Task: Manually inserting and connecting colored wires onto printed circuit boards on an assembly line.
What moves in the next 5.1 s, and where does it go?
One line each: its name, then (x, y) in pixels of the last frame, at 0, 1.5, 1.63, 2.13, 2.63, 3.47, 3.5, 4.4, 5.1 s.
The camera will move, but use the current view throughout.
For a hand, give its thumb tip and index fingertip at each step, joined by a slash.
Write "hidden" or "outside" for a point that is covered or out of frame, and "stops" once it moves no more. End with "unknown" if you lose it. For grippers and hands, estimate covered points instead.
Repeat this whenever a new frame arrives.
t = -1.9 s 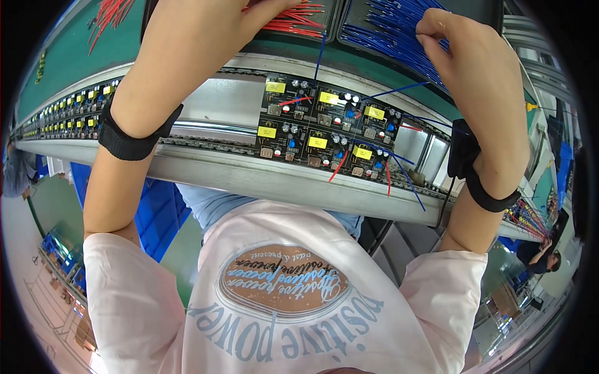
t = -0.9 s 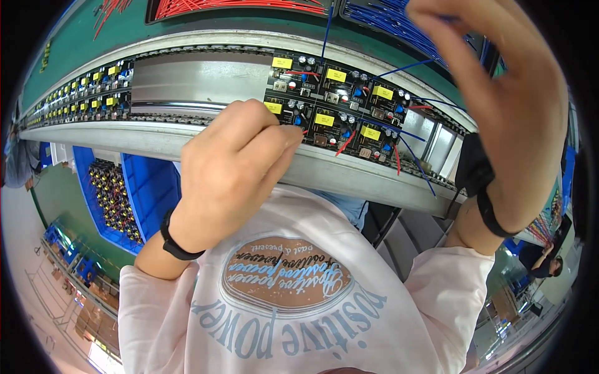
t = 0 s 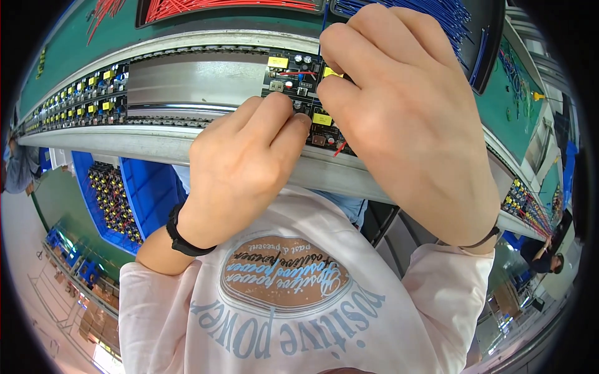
black six-board circuit panel: (328, 106) (328, 106) (328, 106) (328, 106) (328, 106) (421, 149) (423, 153) (470, 165) (498, 171)
blue wire: (316, 103) hidden (330, 108) (332, 109) hidden hidden hidden hidden hidden
left hand: (286, 140)/(297, 125) (283, 160)/(257, 124) (284, 160)/(258, 125) (291, 161)/(264, 125) (292, 162)/(269, 127) (367, 184)/(370, 148) (363, 181)/(365, 145) (116, 88)/(101, 77) (120, 103)/(100, 90)

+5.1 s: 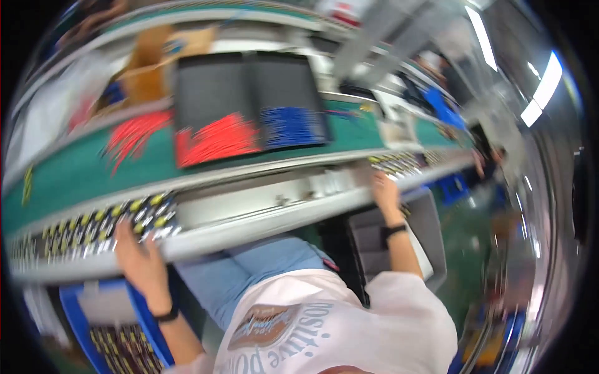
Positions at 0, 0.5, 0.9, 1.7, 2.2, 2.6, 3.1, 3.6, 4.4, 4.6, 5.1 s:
black six-board circuit panel: (139, 220) (139, 220) (146, 215) (209, 209) (227, 199) stops
red wire: hidden hidden hidden hidden hidden hidden hidden (236, 172) (253, 181) stops
left hand: (146, 235)/(126, 219) (147, 240)/(118, 224) (142, 243)/(118, 226) (204, 249)/(172, 219) (217, 162)/(215, 145) (220, 132)/(216, 126) (218, 130)/(221, 123) (222, 179)/(228, 169) (241, 191)/(245, 182) stops
right hand: (374, 178)/(375, 175) (383, 174)/(384, 171) (349, 153)/(346, 149) (291, 116)/(291, 110) (296, 115)/(295, 112) (292, 120)/(291, 118) (265, 173)/(261, 167) (263, 172)/(261, 167) (270, 174)/(265, 169) (270, 173)/(266, 168) (271, 175)/(269, 171)

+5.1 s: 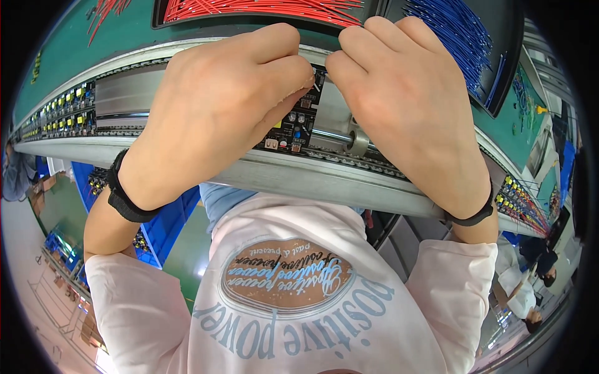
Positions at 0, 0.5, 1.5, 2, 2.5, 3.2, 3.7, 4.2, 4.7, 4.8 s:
blue wire: (344, 71) (362, 72) stops
blue wire: hidden hidden hidden hidden (322, 119) (322, 112) (338, 117) (354, 122) stops
red wire: hidden hidden hidden hidden hidden (303, 145) (309, 130) hidden hidden hidden
left hand: (279, 93)/(291, 81) (296, 84)/(304, 74) (292, 69)/(309, 52) outside outside (278, 156)/(287, 144) (294, 143)/(300, 138) (292, 146)/(301, 138) (292, 151)/(302, 140) (293, 151)/(303, 140)
right hand: (358, 93)/(356, 84) (381, 49)/(382, 43) (458, 32)/(459, 21) (467, 48)/(469, 27) (358, 149)/(343, 126) (355, 133)/(344, 117) (360, 146)/(352, 126) (410, 43)/(416, 29) (463, 28)/(475, 26) (460, 22)/(472, 21)

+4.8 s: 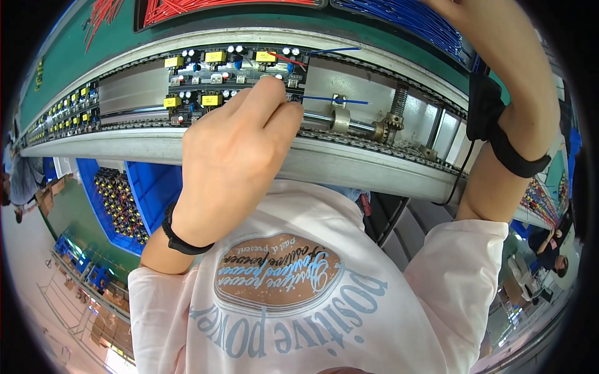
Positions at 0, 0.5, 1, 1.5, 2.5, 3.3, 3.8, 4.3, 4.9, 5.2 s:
blue wire: hidden hidden hidden (316, 45) (313, 49) (293, 54) (331, 49) stops
red wire: hidden hidden hidden hidden hidden (260, 65) hidden hidden hidden (274, 60)
left hand: (277, 131)/(285, 119) (279, 119)/(282, 100) outside outside outside (237, 70)/(238, 58) (254, 76)/(253, 69) (251, 81)/(254, 71) (262, 84)/(273, 64) (248, 43)/(254, 20)
right hand: outside outside outside (342, 31)/(332, 15) (345, 45)/(342, 36) (324, 36)/(329, 22) outside outside outside outside

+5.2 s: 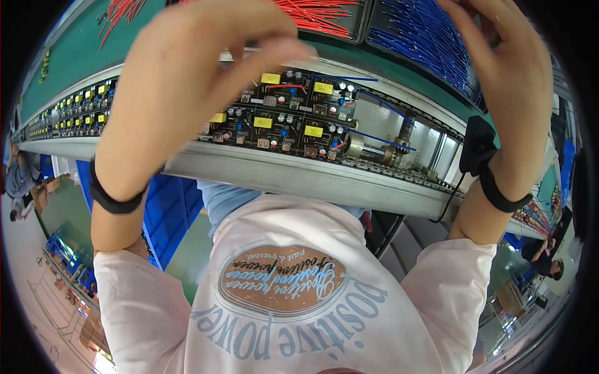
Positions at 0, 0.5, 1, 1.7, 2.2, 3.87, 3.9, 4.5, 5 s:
blue wire: hidden hidden (316, 108) (315, 107) (307, 108) (335, 119) stops
left hand: (274, 62)/(282, 40) outside outside outside outside (278, 146)/(286, 133) (278, 146)/(286, 133) (293, 152)/(307, 134) (230, 69)/(236, 36)
right hand: (447, 16)/(450, 4) (373, 135)/(365, 117) (352, 122)/(345, 101) (343, 123)/(341, 108) (340, 137)/(336, 120) outside outside outside (414, 15)/(413, 8)

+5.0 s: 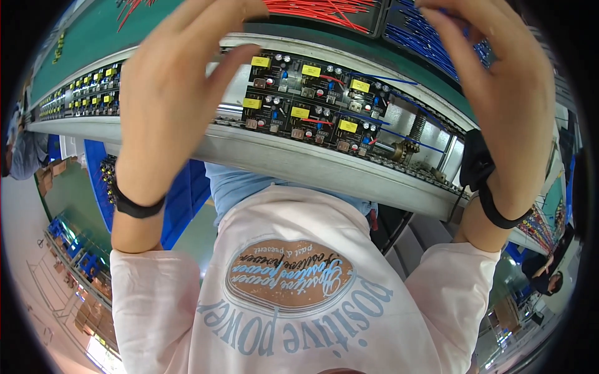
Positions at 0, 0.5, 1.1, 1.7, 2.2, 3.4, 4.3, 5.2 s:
blue wire: hidden (311, 53) (324, 63) (333, 51) (333, 51) (333, 51) hidden hidden
red wire: hidden hidden (257, 50) (280, 60) (295, 68) (316, 78) stops
blue wire: hidden hidden hidden hidden hidden (390, 26) (321, 103) (319, 103)
left hand: (257, 58)/(266, 26) (231, 17)/outside (228, 60)/(249, 39) (282, 79)/(288, 70) (275, 82)/(267, 80) outside (278, 141)/(284, 132) (292, 136)/(295, 128)
right hand: (436, 24)/(436, 17) (344, 51)/(343, 47) (350, 67)/(352, 64) (407, 14)/(415, 6) (455, 33)/(465, 30) (425, 38)/(427, 26) (351, 116)/(345, 103) (349, 121)/(342, 104)

